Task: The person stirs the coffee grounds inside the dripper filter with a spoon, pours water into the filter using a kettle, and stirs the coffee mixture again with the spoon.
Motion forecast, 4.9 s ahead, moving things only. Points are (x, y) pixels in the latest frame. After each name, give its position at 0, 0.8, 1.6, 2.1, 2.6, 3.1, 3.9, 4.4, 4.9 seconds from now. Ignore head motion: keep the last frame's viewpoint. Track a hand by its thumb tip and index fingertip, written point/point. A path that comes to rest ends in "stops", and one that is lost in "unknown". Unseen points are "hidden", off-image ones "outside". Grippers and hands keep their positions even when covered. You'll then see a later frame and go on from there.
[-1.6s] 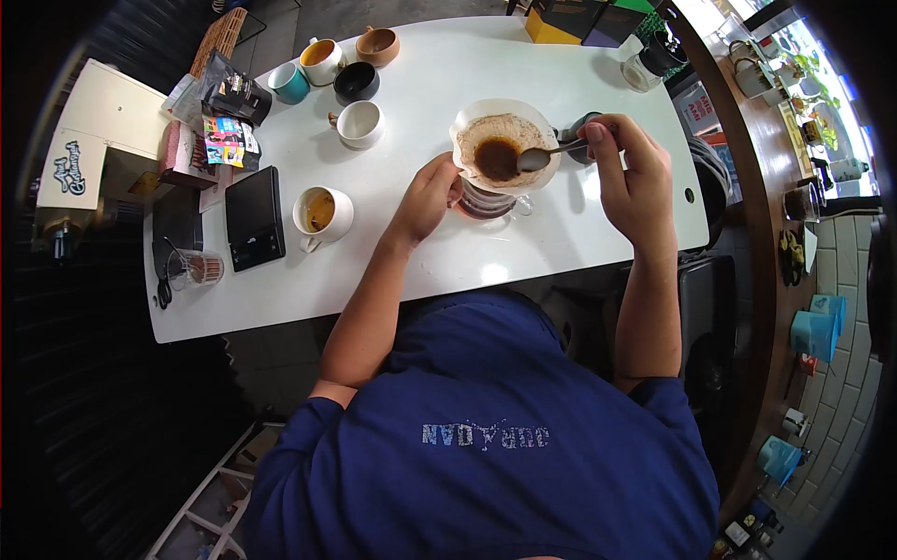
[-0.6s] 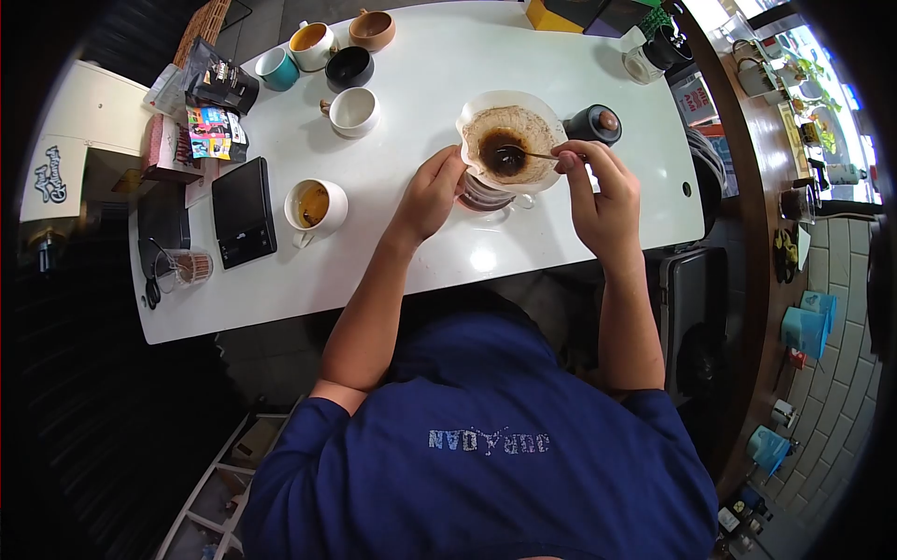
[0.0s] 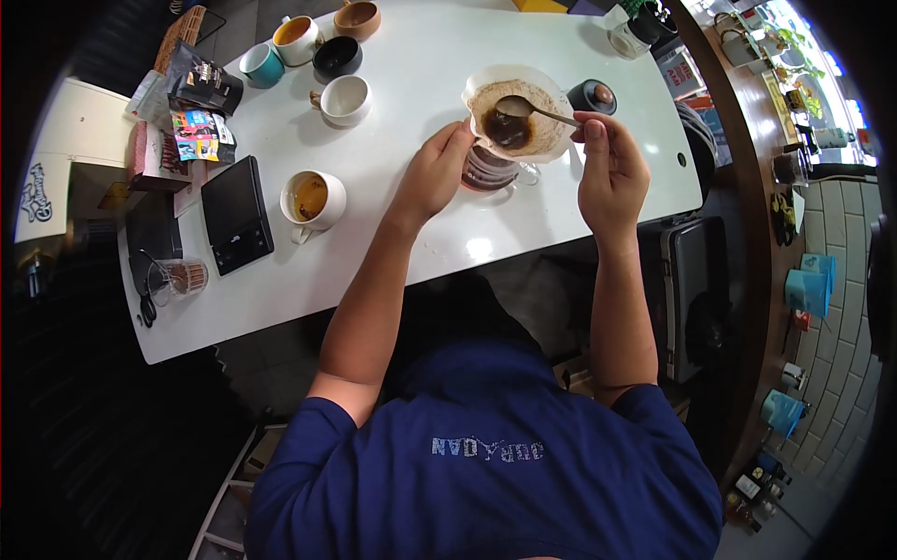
metal spoon: (542, 113) (565, 136) stops
black gooseneck kettle: (591, 101) (591, 101) (643, 52) (593, 51) (628, 49) (604, 41) (595, 45) (583, 30) (591, 21)
left hand: (465, 126)/(487, 139) (459, 130)/(472, 150) (459, 128)/(479, 141) (461, 130)/(482, 144) stops
right hand: (590, 124)/(582, 117) (626, 135)/(621, 127) (667, 98)/(648, 100) (633, 105)/(630, 96) (662, 106)/(664, 96) (648, 101)/(645, 87) (645, 106)/(642, 94) (634, 92)/(636, 79) (637, 84)/(641, 73)

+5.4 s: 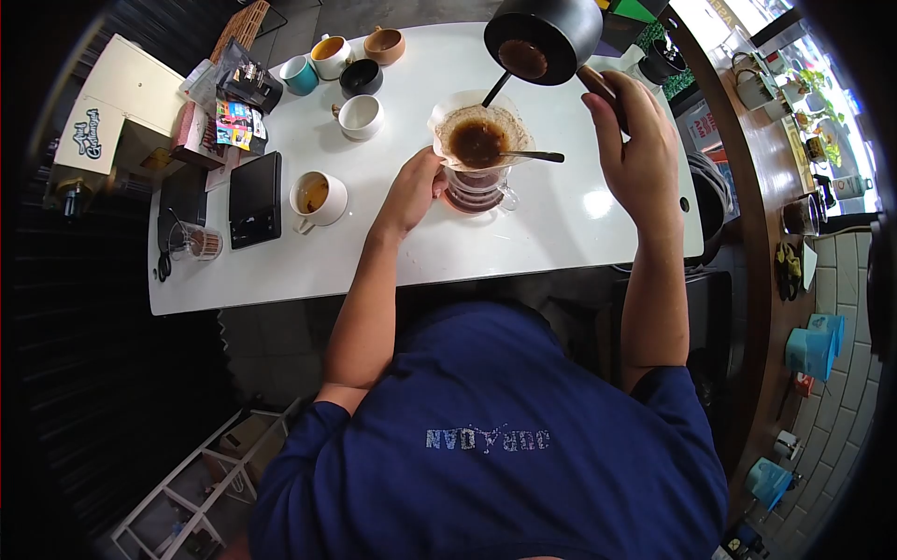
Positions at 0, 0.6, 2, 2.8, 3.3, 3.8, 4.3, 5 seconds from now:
metal spoon: (523, 154) (523, 154) (524, 150) (520, 133) (495, 126) (495, 135) (511, 146) (505, 124)
black gooseneck kettle: (542, 36) (591, 93) (581, 135) stops
right hand: (591, 98)/(602, 82) (622, 122)/(600, 131) (538, 161)/(540, 140) (549, 127)/(533, 134) (541, 151)/(534, 148) (530, 158)/(524, 156) (551, 145)/(534, 147) (565, 154)/(551, 147)

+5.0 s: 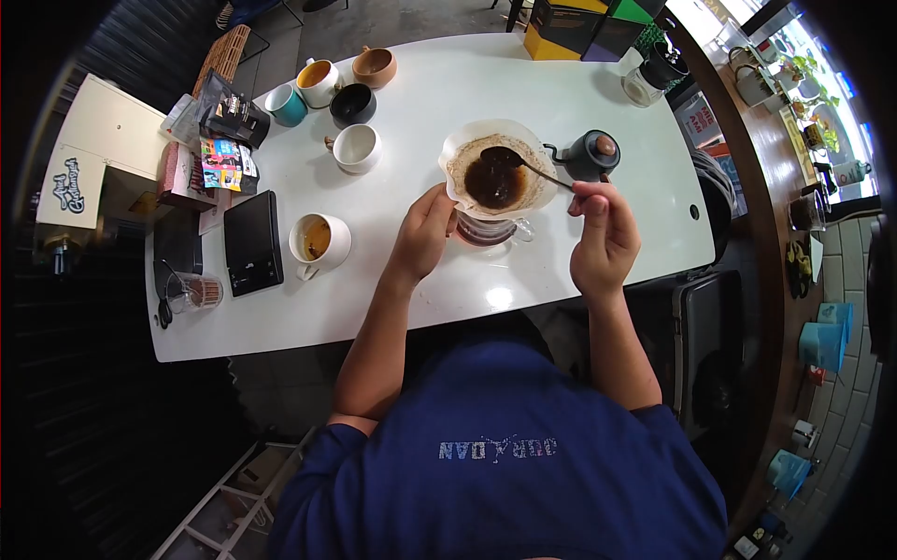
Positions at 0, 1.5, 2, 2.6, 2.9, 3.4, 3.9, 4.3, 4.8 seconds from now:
metal spoon: (534, 169) (526, 188) (530, 188) (532, 194) (536, 193) (531, 189) (539, 185) (527, 190) (527, 190)
left hand: (445, 192)/(469, 202) (447, 188)/(462, 181) (445, 188)/(467, 186) (445, 187)/(465, 184) (446, 189)/(466, 195) (444, 186)/(464, 178) (446, 184)/(467, 178) (448, 191)/(464, 184) (451, 191)/(476, 194)
right hand: (594, 194)/(577, 185) (570, 183)/(549, 177) (557, 185)/(540, 179) (557, 188)/(549, 178) (556, 188)/(554, 179) (555, 186)/(552, 178) (564, 184)/(557, 176) (549, 192)/(543, 187) (572, 195)/(561, 189)

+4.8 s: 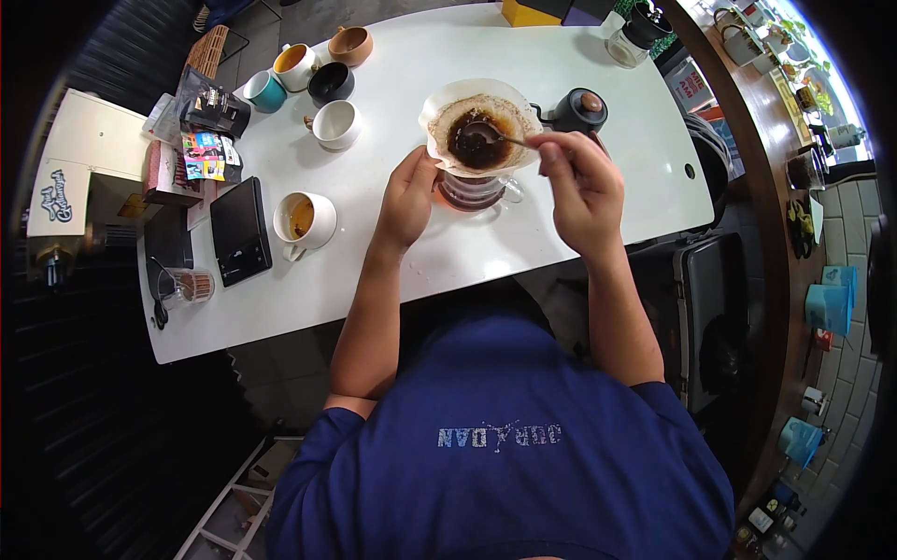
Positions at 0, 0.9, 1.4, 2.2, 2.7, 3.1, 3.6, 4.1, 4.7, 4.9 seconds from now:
right hand: (554, 140)/(542, 135) (552, 141)/(539, 137) (538, 149)/(530, 141) (563, 148)/(554, 138) stops

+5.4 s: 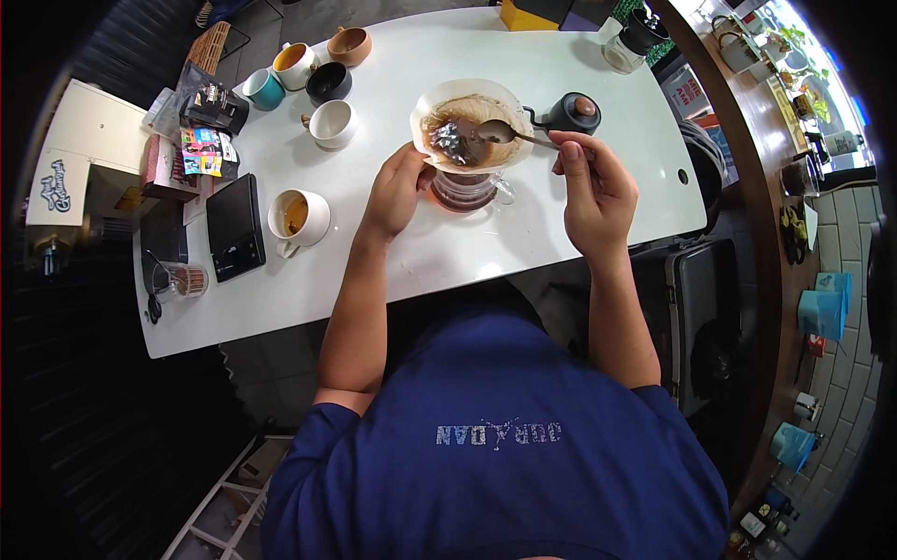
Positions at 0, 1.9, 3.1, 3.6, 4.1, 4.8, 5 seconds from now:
metal spoon: (519, 136) (513, 133) (498, 146) (489, 149) (499, 139) stops
right hand: (565, 147)/(555, 135) (558, 140)/(547, 130) (529, 149)/(520, 143) (521, 151)/(514, 145) (527, 147)/(521, 144) stops

